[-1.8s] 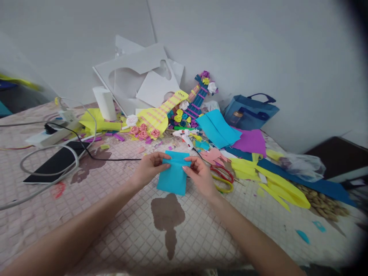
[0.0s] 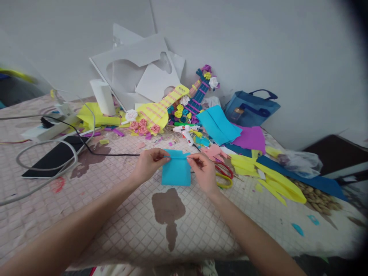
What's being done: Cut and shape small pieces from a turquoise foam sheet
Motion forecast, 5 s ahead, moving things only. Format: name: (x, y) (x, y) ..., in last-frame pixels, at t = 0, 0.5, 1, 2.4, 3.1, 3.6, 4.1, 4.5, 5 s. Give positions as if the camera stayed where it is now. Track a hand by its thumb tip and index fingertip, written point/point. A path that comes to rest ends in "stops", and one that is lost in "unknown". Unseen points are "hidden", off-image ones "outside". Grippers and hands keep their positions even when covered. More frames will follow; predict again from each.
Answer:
left hand: (171, 159)/(168, 159) (173, 159)/(170, 159) (177, 167)/(173, 159) (175, 161)/(172, 157) (176, 162)/(173, 156) (171, 153)/(172, 154) (180, 165)/(176, 157) (176, 161)/(174, 156) (176, 159)/(173, 156)
right hand: (190, 158)/(188, 159) (189, 158)/(189, 160) (185, 163)/(184, 165) (193, 157)/(186, 159) (184, 164)/(183, 160) (186, 162)/(185, 164) (182, 166)/(182, 168) (188, 160)/(183, 163) (185, 163)/(186, 167)

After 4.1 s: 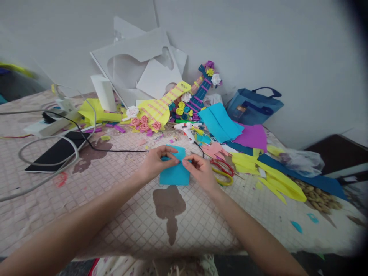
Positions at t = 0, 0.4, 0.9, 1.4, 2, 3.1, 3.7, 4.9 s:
small turquoise foam sheet: (175, 167) (176, 166) (177, 167) (180, 164) (179, 158) (179, 162) (181, 160) (182, 160)
left hand: (181, 161)/(178, 154) (177, 158)/(175, 153) (177, 156)/(174, 153) (178, 157)/(172, 160) (177, 159)/(173, 157) (172, 150)/(174, 153) (177, 160)/(176, 155) (178, 160)/(170, 152)
right hand: (183, 162)/(183, 165) (190, 157)/(185, 160) (186, 160)/(187, 163) (191, 156)/(193, 158) (187, 161)/(187, 156) (193, 159)/(189, 160) (192, 161)/(188, 154) (189, 162)/(191, 162)

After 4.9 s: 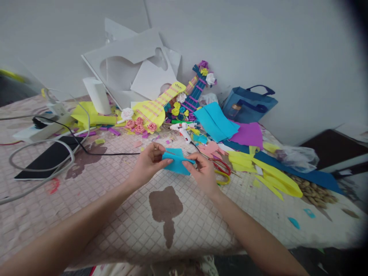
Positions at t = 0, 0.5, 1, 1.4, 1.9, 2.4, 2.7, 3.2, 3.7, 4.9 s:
left hand: (173, 161)/(164, 153) (171, 160)/(165, 158) (170, 159)/(166, 159) (171, 161)/(165, 154) (177, 171)/(174, 163) (177, 169)/(177, 168) (175, 166)/(175, 165) (171, 165)/(173, 156) (176, 167)/(175, 167) (171, 161)/(173, 161)
right hand: (184, 163)/(186, 163) (185, 162)/(187, 162) (183, 164)/(185, 160) (185, 162)/(186, 162) (180, 167)/(180, 168) (180, 169)/(179, 170) (181, 168)/(181, 169) (185, 165)/(185, 167) (179, 168)/(180, 169) (184, 164)/(184, 165)

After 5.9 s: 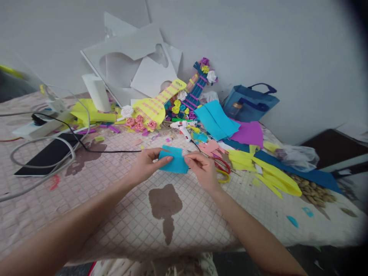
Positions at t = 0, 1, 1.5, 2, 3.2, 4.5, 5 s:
left hand: (171, 159)/(171, 160) (165, 152)/(159, 147) (171, 160)/(171, 155) (170, 160)/(170, 154) (168, 155)/(168, 154) (167, 150)/(170, 157) (176, 160)/(172, 161)
right hand: (186, 159)/(184, 162) (184, 158)/(184, 158) (185, 158)/(186, 155) (185, 159)/(186, 153) (189, 156)/(188, 157) (188, 156)/(189, 158) (179, 165)/(183, 156)

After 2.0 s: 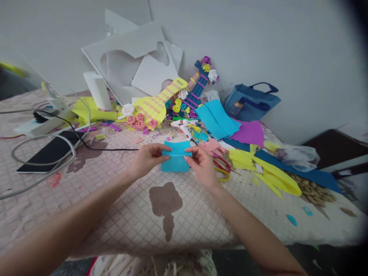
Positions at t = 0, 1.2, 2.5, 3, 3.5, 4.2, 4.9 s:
small turquoise foam sheet: (176, 156) (175, 160) (175, 161) (176, 163) stops
left hand: (171, 158)/(171, 152) (169, 154)/(169, 153) (168, 148)/(171, 155) (176, 159)/(173, 159) (174, 156)/(171, 157) (176, 160)/(172, 159) (171, 149)/(176, 154)
right hand: (186, 157)/(186, 152) (189, 155)/(189, 156) (189, 155)/(189, 157) (179, 163)/(183, 155) (187, 155)/(186, 158) stops

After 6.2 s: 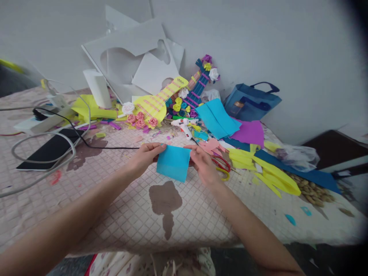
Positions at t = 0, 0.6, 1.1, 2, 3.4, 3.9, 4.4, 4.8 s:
small turquoise foam sheet: (174, 163) (175, 158) (175, 159) (176, 166) (180, 155) stops
left hand: (168, 146)/(163, 155) (173, 155)/(174, 157) (173, 156)/(175, 153) (172, 153)/(172, 152) (175, 159)/(168, 154) (169, 153)/(166, 154) stops

